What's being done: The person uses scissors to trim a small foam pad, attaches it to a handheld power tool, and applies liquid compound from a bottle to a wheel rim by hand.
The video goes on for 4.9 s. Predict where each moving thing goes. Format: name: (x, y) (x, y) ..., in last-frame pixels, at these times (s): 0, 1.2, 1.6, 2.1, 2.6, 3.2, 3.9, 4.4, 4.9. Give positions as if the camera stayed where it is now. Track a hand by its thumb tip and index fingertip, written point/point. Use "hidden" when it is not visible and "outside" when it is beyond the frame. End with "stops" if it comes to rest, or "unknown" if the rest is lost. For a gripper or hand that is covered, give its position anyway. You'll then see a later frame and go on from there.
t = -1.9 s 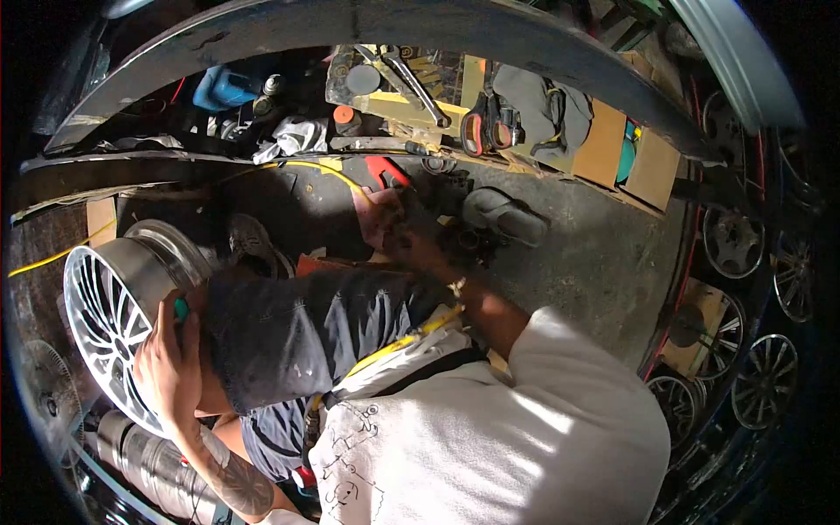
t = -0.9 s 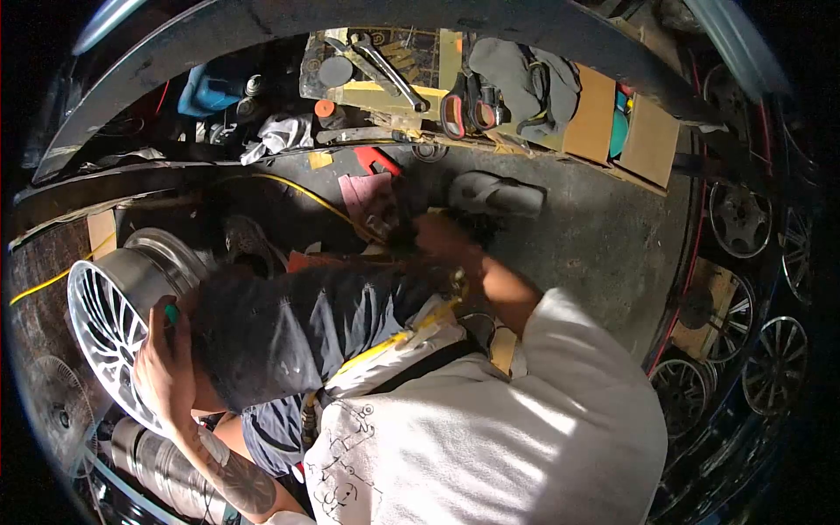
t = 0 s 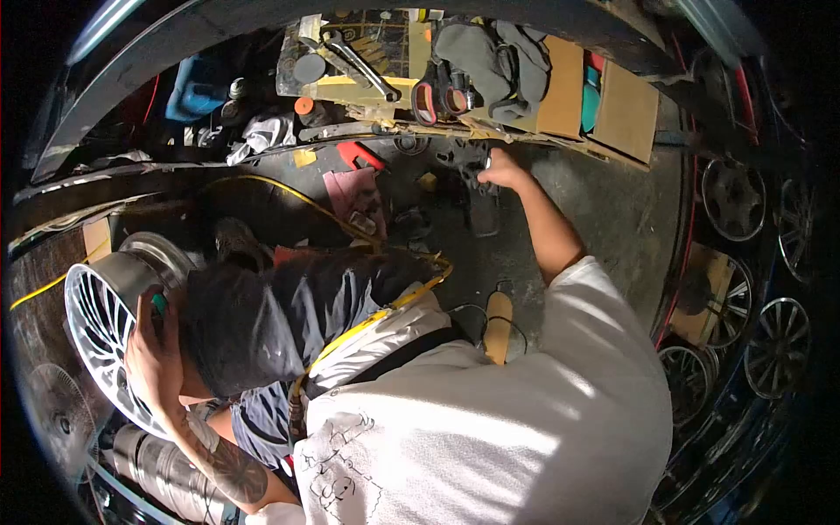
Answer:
green and black foam pad: (159, 304) (171, 368) (179, 349) (177, 343) stops
gray flip-flop: (482, 197) hidden hidden hidden (208, 179) (208, 179) (208, 179) hidden hidden
white and gray rag: (264, 136) (264, 136) (264, 136) (264, 136) (264, 136) (255, 138) (262, 122) (290, 113) (256, 114)
left hand: (164, 307)/(153, 287) (183, 371)/(164, 349) (191, 349)/(171, 335) (190, 340)/(172, 325) (194, 335)/(168, 316) (196, 341)/(168, 323) (194, 335)/(169, 318) (196, 337)/(172, 321) (187, 333)/(171, 319)
right hand: (479, 178)/(488, 158) (328, 215)/(325, 206) (311, 189)/(301, 177) (318, 159)/(314, 136) (282, 161)/(279, 142) (257, 149)/(259, 145) (261, 139)/(248, 123) (273, 126)/(286, 116) (256, 129)/(252, 122)

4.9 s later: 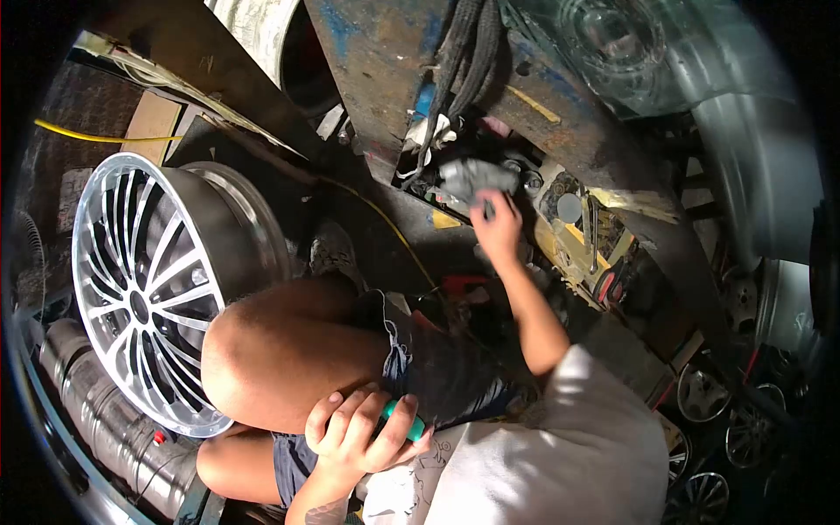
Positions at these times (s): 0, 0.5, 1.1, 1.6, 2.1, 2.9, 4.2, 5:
green and black foam pad: (402, 420) (405, 420) (393, 431) (394, 439) (158, 448) (186, 489) (182, 455) (206, 460)
white and gray rag: (475, 180) (493, 225) (482, 224) (435, 247) (426, 235) (409, 214) stops
left hand: (423, 420)/(407, 401) (427, 426)/(406, 402) (414, 433)/(399, 414) (416, 445)/(396, 430) (162, 455)/(147, 422) (190, 508)/(167, 463) (171, 453)/(176, 443) (197, 464)/(189, 436)
right hand: (482, 204)/(483, 194) (492, 258)/(505, 238) (484, 251)/(481, 243) (443, 277)/(436, 244) (438, 287)/(451, 253) (472, 315)/(483, 291) (449, 320)/(454, 310) (486, 310)/(490, 306)

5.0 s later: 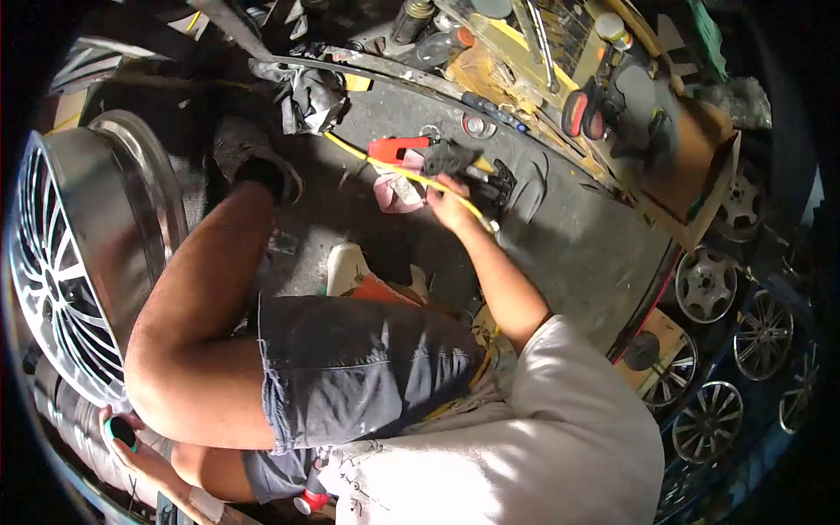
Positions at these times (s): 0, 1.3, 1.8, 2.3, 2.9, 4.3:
green and black foam pad: (122, 433) (193, 445) (229, 496) outside (114, 452) hidden
small metal blade: hidden hidden (378, 229) (226, 506) (198, 433) hidden
pink cloth: (398, 188) (408, 158) hidden hidden hidden hidden
dark rag: (448, 157) (472, 141) (472, 141) hidden hidden hidden
left hand: (110, 439)/(105, 408) (195, 443)/(197, 433) (221, 524)/(187, 461) outside/(195, 495) (115, 456)/(104, 437) unknown
right hand: (431, 189)/(436, 183) (419, 218)/(425, 213) (441, 232)/(417, 195) (239, 516)/(215, 494) (202, 433)/(201, 427) unknown

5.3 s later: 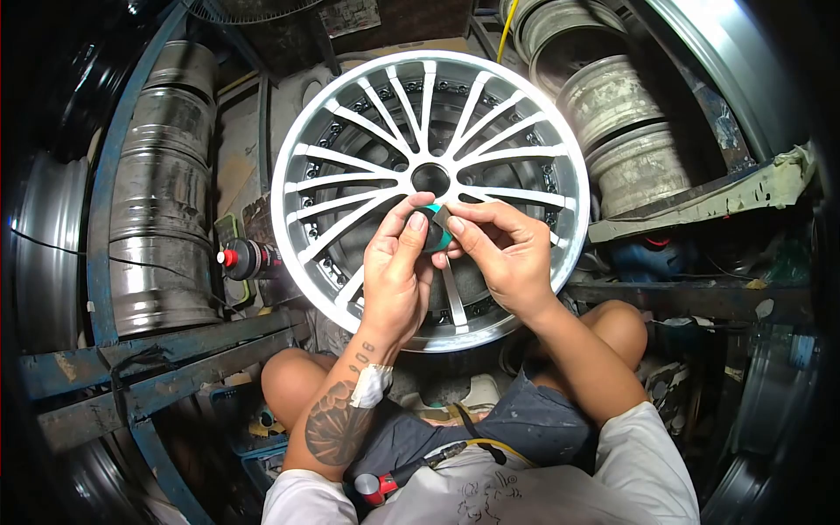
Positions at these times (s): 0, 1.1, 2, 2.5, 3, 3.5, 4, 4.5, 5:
green and black foam pad: (432, 228) (433, 232) (439, 248) (438, 236) (426, 230) (427, 222) (435, 228) (440, 236) (435, 227)
small metal blade: (442, 217) (444, 224) (455, 240) (449, 224) (443, 228) (446, 225) (448, 212) (454, 222) (449, 213)
left hand: (416, 215)/(430, 197) (416, 222)/(427, 198) (428, 237)/(436, 210) (426, 222)/(433, 197) (411, 218)/(420, 194) (410, 209)/(419, 186) (428, 229)/(423, 193) (434, 236)/(428, 203) (428, 228)/(425, 200)
right hand: (458, 226)/(448, 210) (458, 230)/(451, 212) (468, 250)/(460, 229) (465, 231)/(458, 211) (455, 237)/(449, 217) (455, 238)/(449, 218) (462, 218)/(452, 200) (468, 223)/(455, 213) (467, 215)/(454, 202)

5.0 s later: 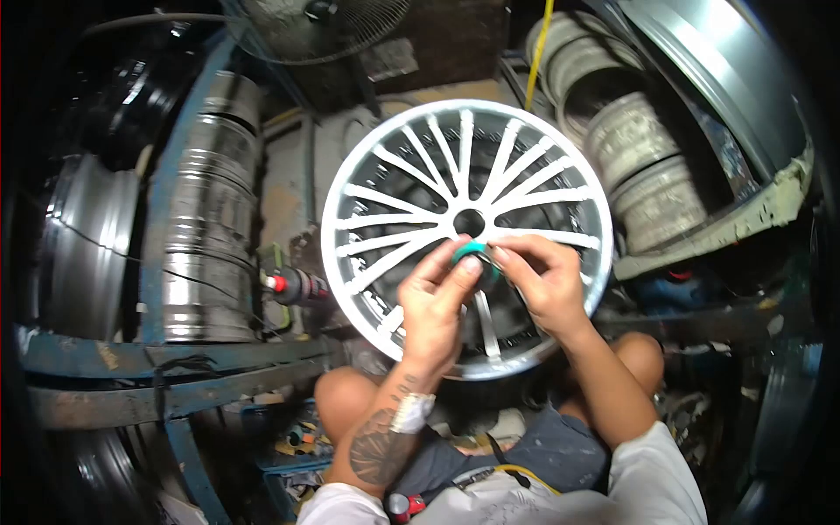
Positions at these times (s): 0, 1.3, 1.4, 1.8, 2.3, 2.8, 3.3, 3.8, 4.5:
right hand: (502, 255)/(491, 244) (501, 266)/(492, 256) (503, 267)/(493, 258) (500, 266)/(491, 256) (499, 265)/(489, 255) (496, 265)/(488, 253) (498, 266)/(490, 250) (498, 265)/(492, 251) (625, 354)/(627, 339)

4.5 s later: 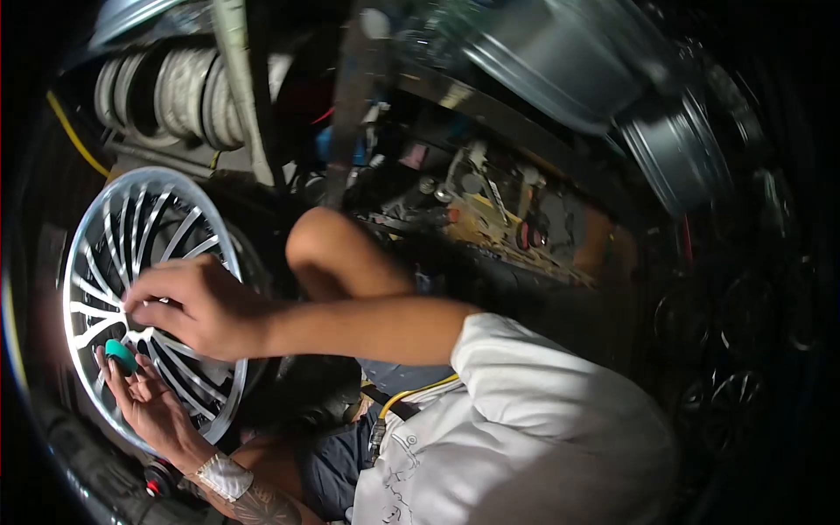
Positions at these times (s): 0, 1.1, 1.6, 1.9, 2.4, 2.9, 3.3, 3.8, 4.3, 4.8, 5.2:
green and black foam pad: (119, 357) (240, 337) (200, 349) (199, 360) (179, 385) (130, 407) (110, 394) (95, 389) (85, 396) (91, 382) (96, 378)
red and black scissors: (530, 230) (544, 222) (530, 250) (454, 359) (423, 381) (91, 451) (85, 417) (96, 427) (66, 429) (64, 427) (63, 416)
left hand: (111, 371)/(104, 347) (253, 337)/(217, 312) (207, 368)/(188, 329) (200, 375)/(179, 342) (176, 388)/(163, 371) (129, 416)/(114, 395) (110, 399)/(102, 390) (96, 399)/(86, 391) (88, 400)/(72, 392) (94, 392)/(81, 373) (101, 386)/(86, 367)
right hand: (141, 323)/(137, 309) (520, 226)/(537, 212) (541, 226)/(532, 226) (464, 322)/(445, 296) (439, 354)/(440, 333) (137, 361)/(106, 305) (146, 362)/(121, 332) (176, 392)/(147, 378) (163, 393)/(119, 348) (168, 385)/(114, 347) (169, 380)/(113, 342)

